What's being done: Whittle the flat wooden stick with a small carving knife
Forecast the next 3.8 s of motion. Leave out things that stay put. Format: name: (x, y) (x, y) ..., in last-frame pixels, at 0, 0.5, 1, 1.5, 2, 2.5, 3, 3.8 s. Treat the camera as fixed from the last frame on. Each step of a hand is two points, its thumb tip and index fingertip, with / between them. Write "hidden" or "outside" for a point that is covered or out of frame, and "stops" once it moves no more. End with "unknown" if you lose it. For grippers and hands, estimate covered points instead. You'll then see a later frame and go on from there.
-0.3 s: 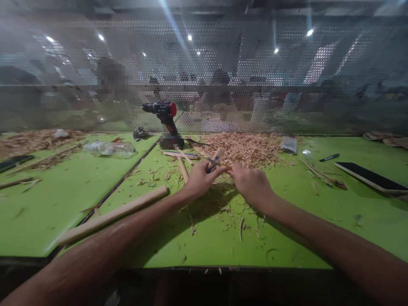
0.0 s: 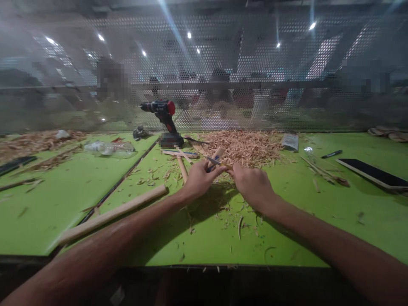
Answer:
small carving knife: (219, 163) (220, 164) (220, 163) (222, 162) (222, 162) (223, 162) (224, 162) (234, 160)

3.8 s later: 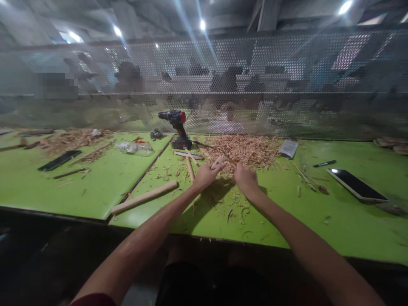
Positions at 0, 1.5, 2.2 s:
short flat wooden stick: (214, 168) (208, 177) (211, 184)
left hand: (226, 164)/(214, 176) (221, 177)/(211, 178) (211, 157)/(209, 161)

